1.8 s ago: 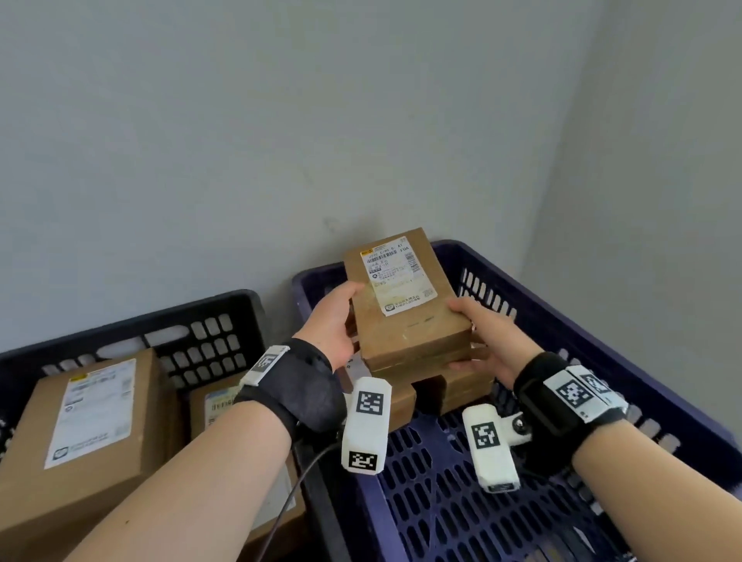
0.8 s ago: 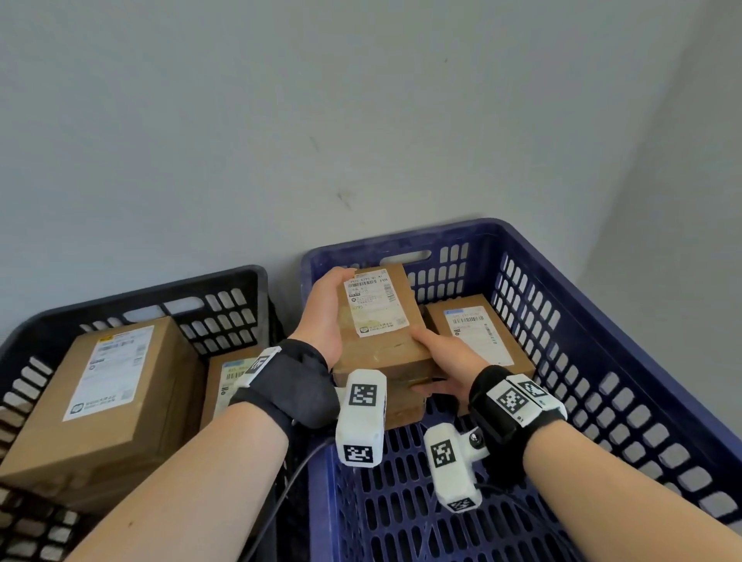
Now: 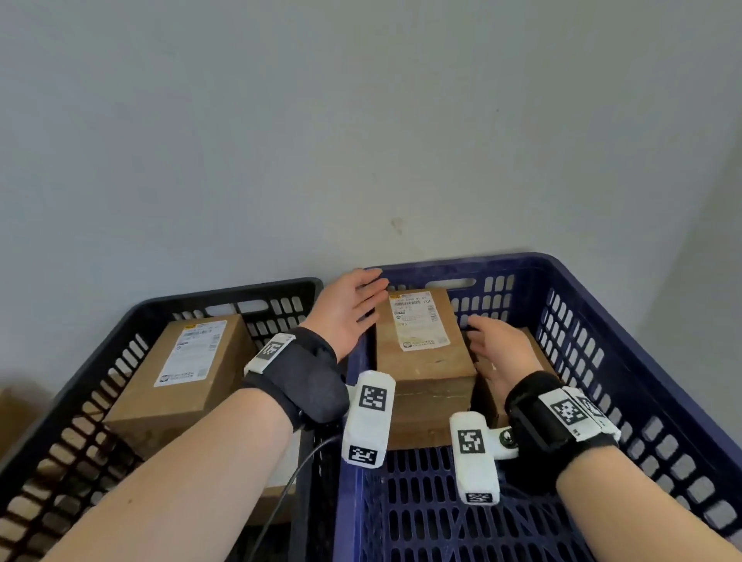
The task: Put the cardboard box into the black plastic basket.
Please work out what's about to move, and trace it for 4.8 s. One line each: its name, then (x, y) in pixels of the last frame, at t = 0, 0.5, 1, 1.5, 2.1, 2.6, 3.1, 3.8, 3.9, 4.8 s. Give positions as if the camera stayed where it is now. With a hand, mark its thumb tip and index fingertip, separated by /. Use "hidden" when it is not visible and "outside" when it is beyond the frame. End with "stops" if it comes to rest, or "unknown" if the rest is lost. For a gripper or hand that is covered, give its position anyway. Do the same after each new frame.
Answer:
taped cardboard box with yellowed label: hidden hidden (37, 545) (37, 545) (37, 545) (37, 545) (31, 556) outside outside outside
left hand: (374, 274)/(387, 271) (173, 299)/(188, 289) outside outside outside outside outside/(1, 517) outside outside outside
right hand: (468, 320)/(465, 322) (340, 295)/(318, 288) outside outside (24, 440)/(13, 449) (47, 496)/(41, 491) (3, 553)/(32, 521) (38, 552)/(50, 522) (40, 554)/(49, 525) outside/(68, 510)

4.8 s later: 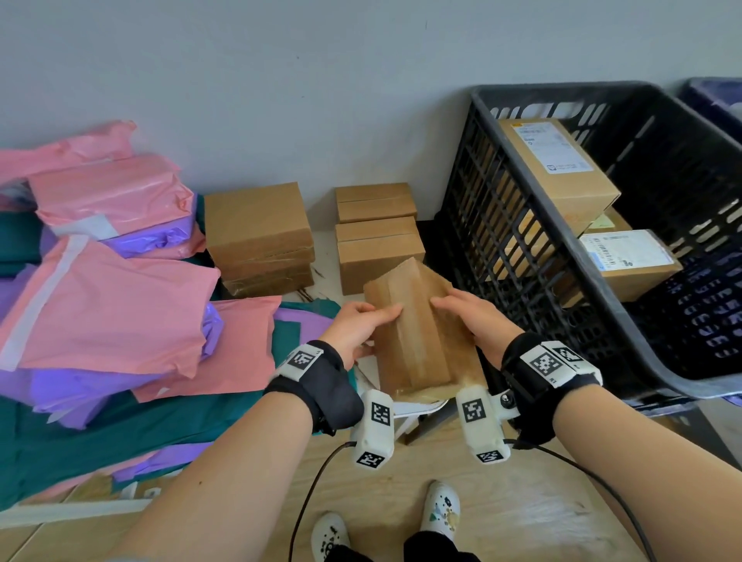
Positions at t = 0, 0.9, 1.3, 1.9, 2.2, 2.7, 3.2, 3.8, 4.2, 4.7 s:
taped cardboard box with yellowed label: (422, 330) (422, 331) (408, 260) (405, 253) (405, 241) (410, 224) (420, 217) (501, 112) (690, 106) outside
left hand: (403, 306)/(383, 311) (337, 277)/(346, 267) (354, 206)/(368, 224) (386, 188)/(383, 190) (386, 175)/(381, 176) (392, 157)/(390, 158) (401, 139)/(396, 151) (461, 46)/(486, 52) (662, 25)/(676, 35) outside
right hand: (426, 298)/(439, 289) (434, 315)/(457, 266) (450, 267)/(445, 214) (431, 224)/(420, 203) (427, 211)/(420, 190) (432, 195)/(425, 173) (445, 184)/(442, 162) (559, 122)/(540, 111) outside/(739, 141) outside

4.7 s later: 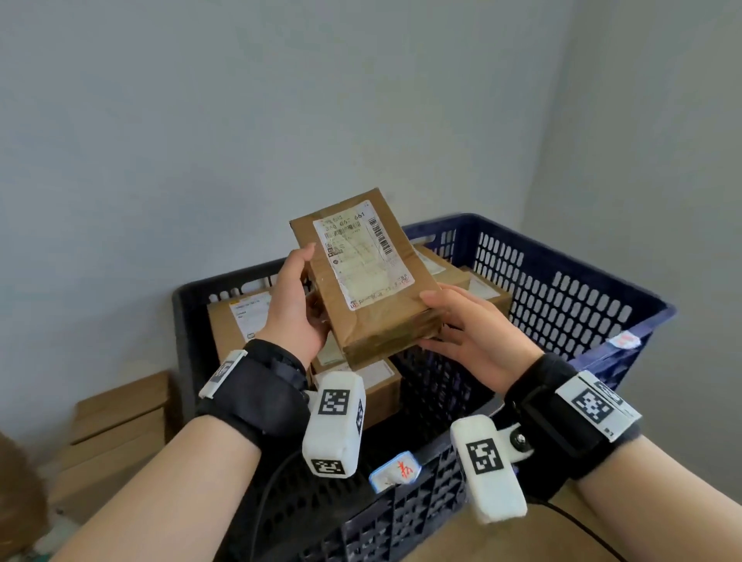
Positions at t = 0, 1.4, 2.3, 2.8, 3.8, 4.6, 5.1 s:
taped cardboard box with yellowed label: (366, 276) (327, 314) (326, 311) (327, 309) (324, 302) stops
left hand: (321, 246)/(335, 252) (294, 301)/(290, 279) (307, 364)/(295, 301) (314, 359)/(295, 299) (167, 334)/(154, 305) outside outside
right hand: (420, 298)/(417, 290) (351, 322)/(344, 306) (333, 335)/(327, 322) (332, 337)/(328, 322) (258, 309)/(246, 309) outside outside

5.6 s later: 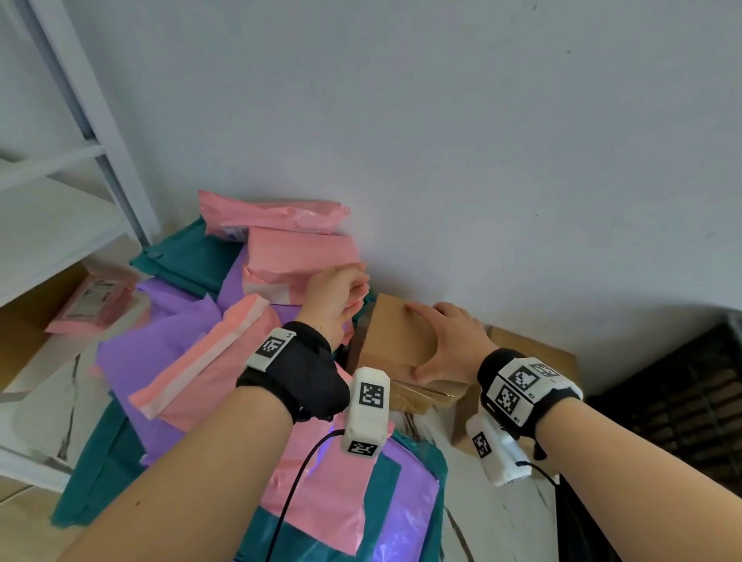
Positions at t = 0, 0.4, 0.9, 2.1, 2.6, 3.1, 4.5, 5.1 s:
cardboard box with blue-marked label: (406, 345) (468, 310) (557, 301) (605, 362) (649, 350) outside outside outside
left hand: (362, 277)/(368, 268) (382, 269)/(386, 268) (534, 249)/(528, 270) (601, 284)/(608, 298) (644, 247)/(628, 268) outside outside outside
right hand: (408, 373)/(407, 302) (489, 307)/(497, 268) (633, 303)/(592, 302) (686, 350)/(647, 334) outside/(734, 317) outside outside outside

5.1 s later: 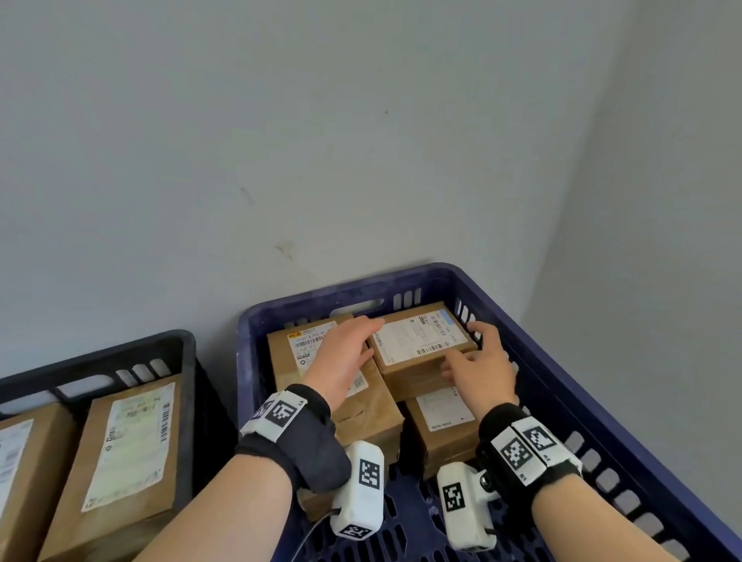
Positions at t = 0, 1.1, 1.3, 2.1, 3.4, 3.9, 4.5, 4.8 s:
left hand: (379, 323)/(387, 326) (373, 328)/(363, 312) (367, 319)/(362, 306) outside outside outside outside outside
right hand: (451, 350)/(465, 324) (440, 354)/(434, 338) (439, 343)/(429, 332) outside outside outside outside outside

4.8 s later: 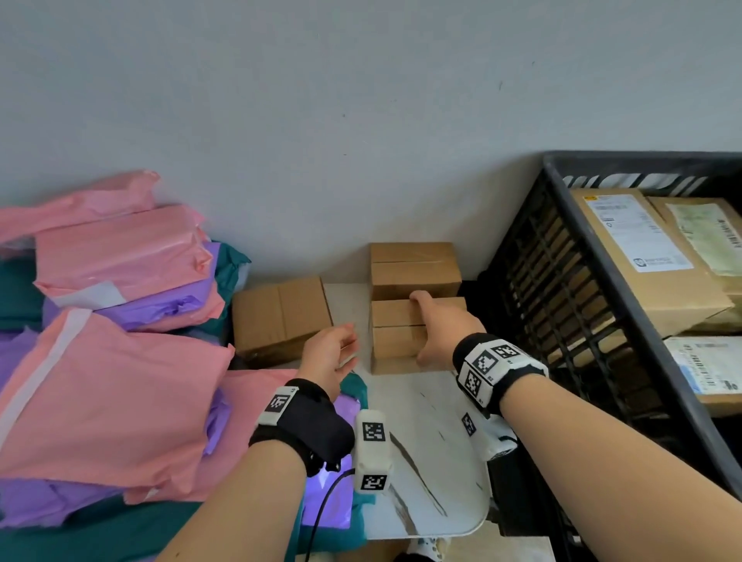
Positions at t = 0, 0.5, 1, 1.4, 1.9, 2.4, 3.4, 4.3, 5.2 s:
cardboard box with red-marked label: (415, 335) (426, 323) (404, 272) (430, 242) (447, 229) (459, 229) (514, 240) outside outside
left hand: (354, 329)/(357, 328) (347, 319)/(353, 318) (370, 234)/(402, 263) (393, 231)/(402, 230) (403, 250)/(420, 192) (406, 254)/(424, 189) (444, 178)/(450, 186) outside outside
right hand: (416, 360)/(413, 298) (426, 338)/(430, 275) (464, 292)/(433, 213) (482, 262)/(455, 187) (518, 169)/(524, 155) (528, 135)/(507, 147) (621, 205)/(573, 232) outside outside

